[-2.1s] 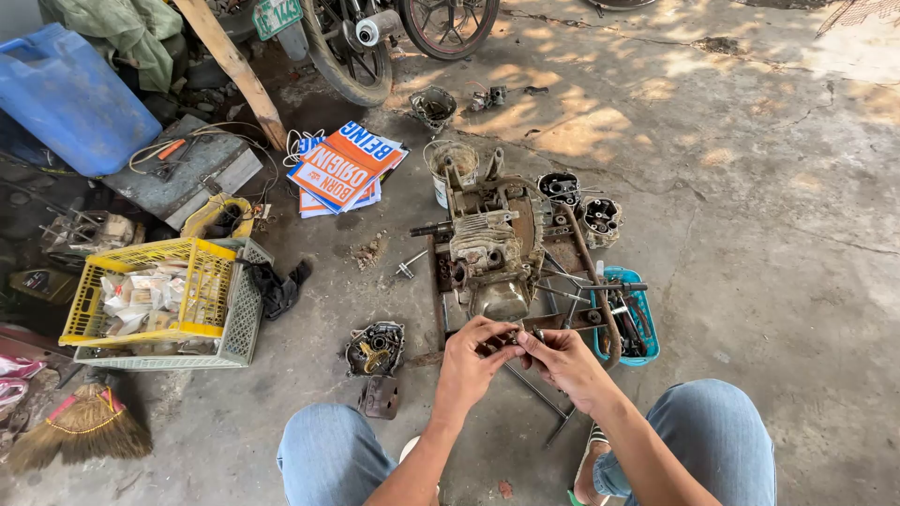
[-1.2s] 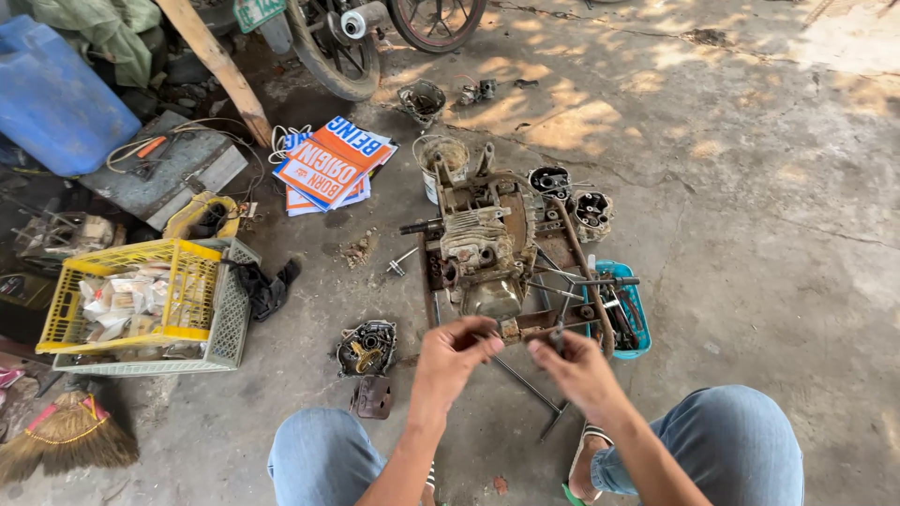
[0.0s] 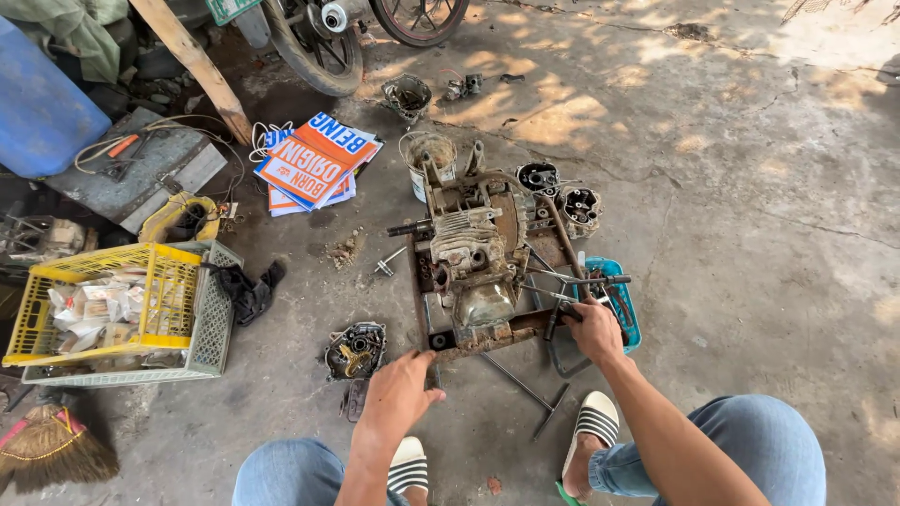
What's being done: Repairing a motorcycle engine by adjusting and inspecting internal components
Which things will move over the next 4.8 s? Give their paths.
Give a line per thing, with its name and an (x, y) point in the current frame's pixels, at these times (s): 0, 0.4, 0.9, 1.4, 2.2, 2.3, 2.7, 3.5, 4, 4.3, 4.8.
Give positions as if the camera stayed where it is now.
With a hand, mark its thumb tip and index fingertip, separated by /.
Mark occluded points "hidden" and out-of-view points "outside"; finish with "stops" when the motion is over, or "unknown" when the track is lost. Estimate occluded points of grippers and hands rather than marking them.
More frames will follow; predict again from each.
dark metal T-handle socket wrench: (571, 312) (585, 309) (621, 292) (517, 351) (480, 342) (475, 342) (457, 338) (461, 342) (464, 335) stops
left hand: (439, 396)/(427, 353) (433, 368)/(415, 332) (458, 323)/(421, 287) (457, 299)/(441, 267) (484, 317)/(473, 283) stops
right hand: (570, 323)/(571, 318) (576, 320)/(582, 309) (628, 303)/(615, 280) (517, 349)/(498, 350) (441, 337)/(428, 323) (443, 339)/(434, 319) (455, 336)/(439, 334) (447, 356)/(435, 354) (444, 335)/(432, 323) (455, 336)/(441, 341) (471, 340)/(464, 352)

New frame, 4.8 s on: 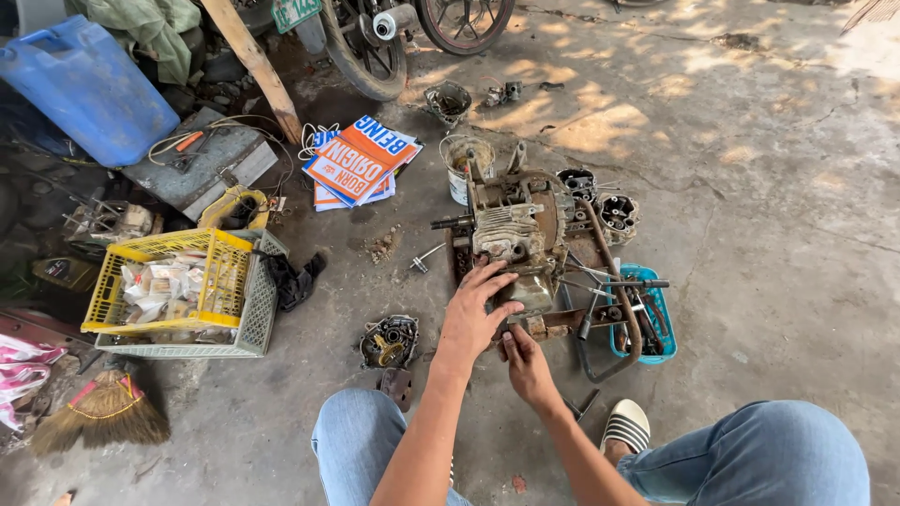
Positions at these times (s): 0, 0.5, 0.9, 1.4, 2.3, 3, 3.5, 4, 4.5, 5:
left hand: (523, 305)/(518, 277) (520, 304)/(486, 278) stops
right hand: (506, 335)/(499, 347) (514, 333)/(517, 341) (520, 340)/(518, 350) (470, 333)/(462, 333) (480, 333)/(473, 323) (490, 350)/(482, 352) (481, 334)/(477, 324) (483, 330)/(476, 320) (514, 331)/(516, 338) (488, 336)/(479, 337)

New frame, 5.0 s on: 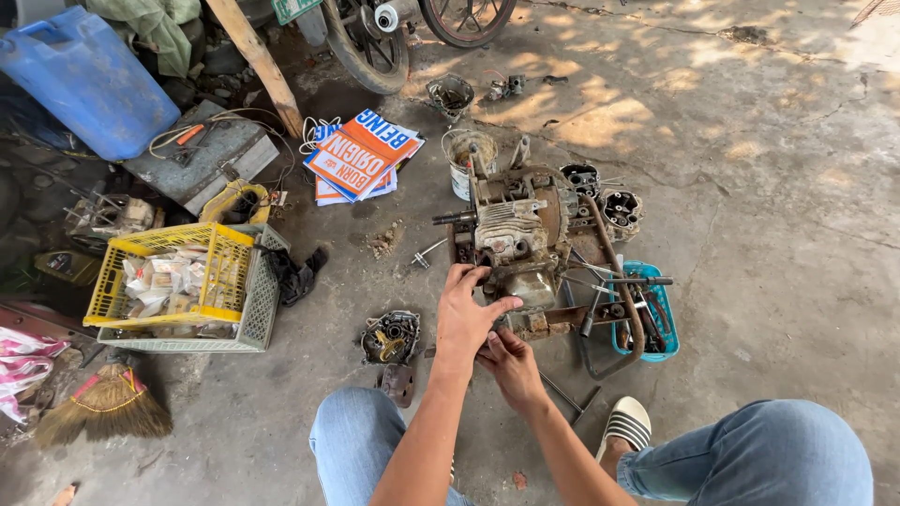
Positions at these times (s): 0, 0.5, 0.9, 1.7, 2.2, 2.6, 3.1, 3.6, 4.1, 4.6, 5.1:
left hand: (522, 301)/(489, 273) (483, 284)/(484, 274) stops
right hand: (489, 333)/(481, 334) (488, 332)/(480, 331) (490, 327)/(477, 325) (520, 333)/(515, 332) (498, 342)/(487, 338) (492, 322)/(487, 325) (513, 333)/(513, 333) (518, 337)/(517, 345) (494, 338)/(483, 333) (492, 323)/(486, 322) (512, 329)/(514, 341)

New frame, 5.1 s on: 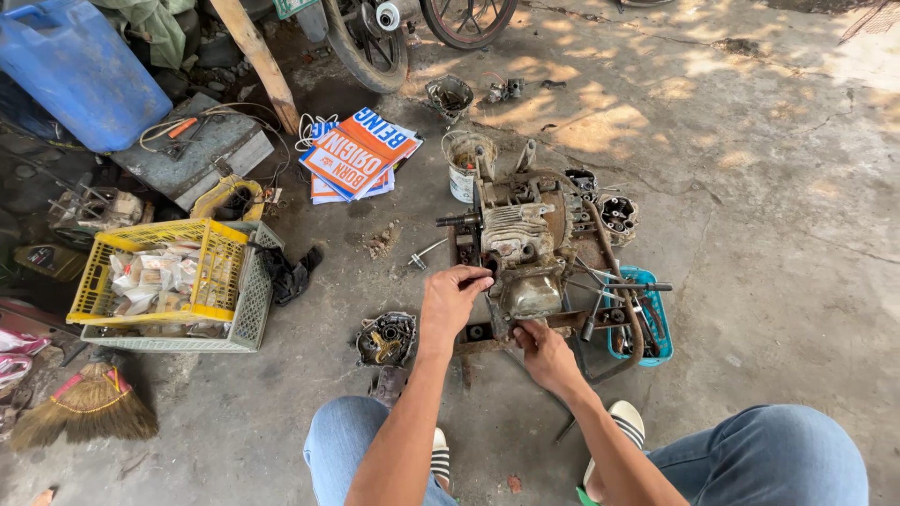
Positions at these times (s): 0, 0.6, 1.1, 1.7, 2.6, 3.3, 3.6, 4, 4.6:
right hand: (513, 331)/(515, 343) (496, 333)/(483, 337) (496, 320)/(492, 323) (515, 331)/(520, 342) (491, 323)/(481, 315) (518, 331)/(520, 333) (503, 344)/(488, 344) (497, 326)/(487, 321) (523, 331)/(518, 331)

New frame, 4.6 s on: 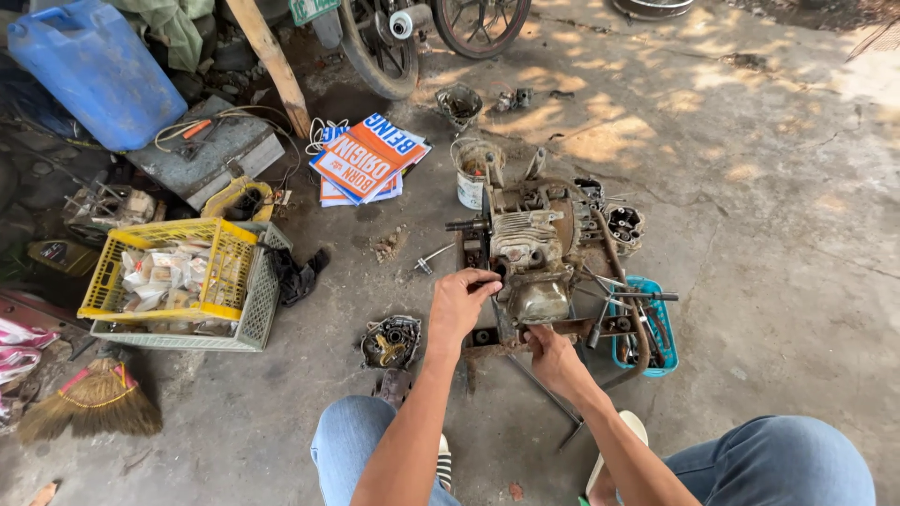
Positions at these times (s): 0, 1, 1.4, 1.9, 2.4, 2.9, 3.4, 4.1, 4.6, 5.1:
right hand: (527, 338)/(523, 337) (493, 327)/(490, 320) (501, 325)/(492, 321) (519, 337)/(519, 348) (508, 313)/(513, 326) (517, 319)/(516, 328) (505, 323)/(513, 341) (509, 324)/(516, 347) (512, 320)/(511, 325) (513, 335)/(516, 332)

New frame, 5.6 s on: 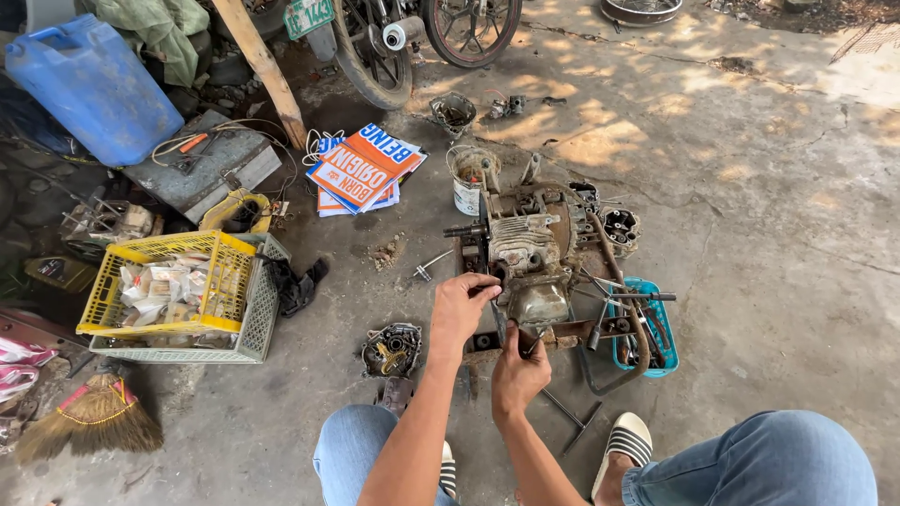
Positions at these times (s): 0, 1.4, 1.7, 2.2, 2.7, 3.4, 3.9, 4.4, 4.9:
right hand: (513, 328)/(511, 335) (511, 332)/(518, 340) (508, 333)/(519, 345) (511, 333)/(519, 349) (513, 330)/(513, 345) (507, 333)/(517, 345) (517, 352)/(517, 333) (514, 328)/(517, 341) (518, 350)/(518, 332)

